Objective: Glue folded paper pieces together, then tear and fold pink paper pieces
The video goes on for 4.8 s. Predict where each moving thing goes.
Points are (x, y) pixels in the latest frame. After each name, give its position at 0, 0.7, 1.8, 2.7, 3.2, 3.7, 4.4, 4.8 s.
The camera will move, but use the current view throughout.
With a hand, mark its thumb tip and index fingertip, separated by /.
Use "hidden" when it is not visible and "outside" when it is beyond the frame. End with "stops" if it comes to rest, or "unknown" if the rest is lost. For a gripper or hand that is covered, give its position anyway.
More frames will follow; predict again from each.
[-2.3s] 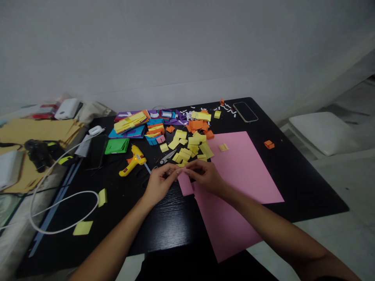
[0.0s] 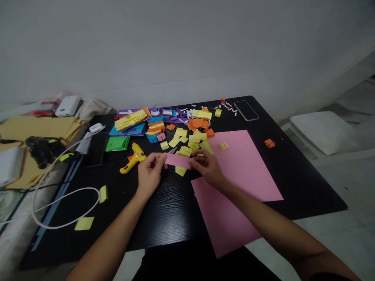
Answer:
pink paper strip: (178, 161) (180, 160) (181, 159) (184, 163) (185, 161) (196, 153) (195, 168) (189, 179)
left hand: (166, 155)/(167, 158) (171, 157)/(168, 164) (171, 157)/(170, 165) (178, 161)/(175, 166) (177, 160)/(174, 166) (177, 163)/(179, 161) (180, 167)/(179, 166) (181, 166)/(176, 163)
right hand: (188, 162)/(192, 156) (191, 158)/(192, 157) (191, 159)/(193, 158) (191, 157)/(192, 159) (192, 155)/(193, 158) (204, 145)/(204, 143) (192, 158)/(192, 156) (185, 166)/(187, 161)

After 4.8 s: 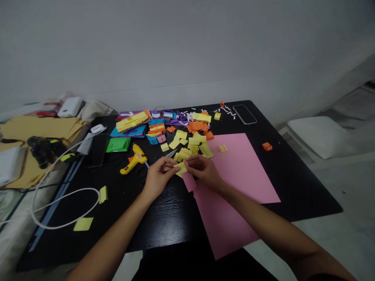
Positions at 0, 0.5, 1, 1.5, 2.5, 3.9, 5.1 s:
pink paper strip: (189, 180) (185, 181) (184, 181) (185, 181) (187, 179) (185, 179) (178, 173)
small folded yellow paper piece: (181, 168) (181, 168) (181, 169) (182, 169) (182, 167) hidden (156, 153)
right hand: (185, 167)/(186, 163) (184, 171)/(183, 164) (184, 172)/(183, 164) (185, 169)/(184, 163) (185, 168)/(185, 161) (182, 175)/(184, 172) (183, 174)/(182, 167)

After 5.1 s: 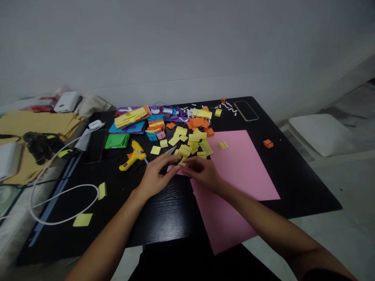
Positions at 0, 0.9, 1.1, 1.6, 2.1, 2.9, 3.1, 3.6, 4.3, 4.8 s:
pink paper strip: (178, 169) (182, 169) (185, 165) (187, 163) (187, 158) (184, 163) (184, 165) (181, 157) (181, 171) (184, 169)
right hand: (182, 171)/(182, 164) (186, 164)/(191, 155) (187, 163)/(190, 152) (184, 167)/(187, 159) (188, 161)/(194, 153) (185, 165)/(184, 162) (185, 166)/(186, 163) (185, 166)/(187, 164) (185, 166)/(183, 160) (185, 163)/(187, 159)

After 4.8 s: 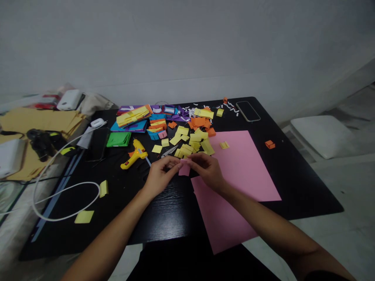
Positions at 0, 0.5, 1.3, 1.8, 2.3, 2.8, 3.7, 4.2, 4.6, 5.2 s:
pink paper strip: (185, 168) (184, 171) (185, 173) (184, 171) (185, 172) stops
right hand: (186, 163)/(188, 159) (186, 165)/(186, 162) (185, 165)/(185, 165) (185, 164)/(185, 163) (185, 165)/(186, 164) stops

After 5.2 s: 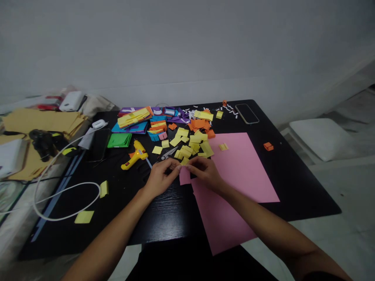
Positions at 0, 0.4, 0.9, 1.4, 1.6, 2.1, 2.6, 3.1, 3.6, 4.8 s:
pink paper strip: (185, 176) (185, 175) (185, 170) (185, 169) (185, 169) (185, 167) (186, 172) (183, 170) (182, 170) (181, 164)
left hand: (181, 166)/(181, 168) (181, 166)/(181, 168) (179, 162)/(181, 165) (183, 166)/(182, 170) (185, 168)/(184, 171) (184, 167)/(183, 172) (186, 170)/(183, 177) (181, 166)/(180, 171) (180, 165)/(180, 171) (183, 168)/(180, 157)

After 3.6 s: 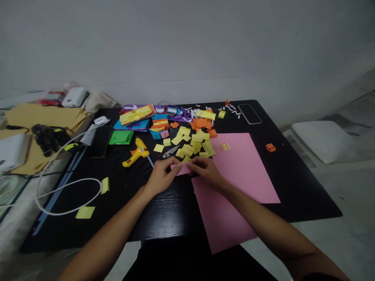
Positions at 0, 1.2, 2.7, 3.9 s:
pink paper strip: (183, 169) (183, 162) (187, 166) (185, 161)
left hand: (181, 164)/(181, 169) (184, 167)/(181, 155) (180, 165)/(184, 167) (185, 167)/(183, 160)
right hand: (187, 165)/(189, 168) (190, 160)/(190, 159) stops

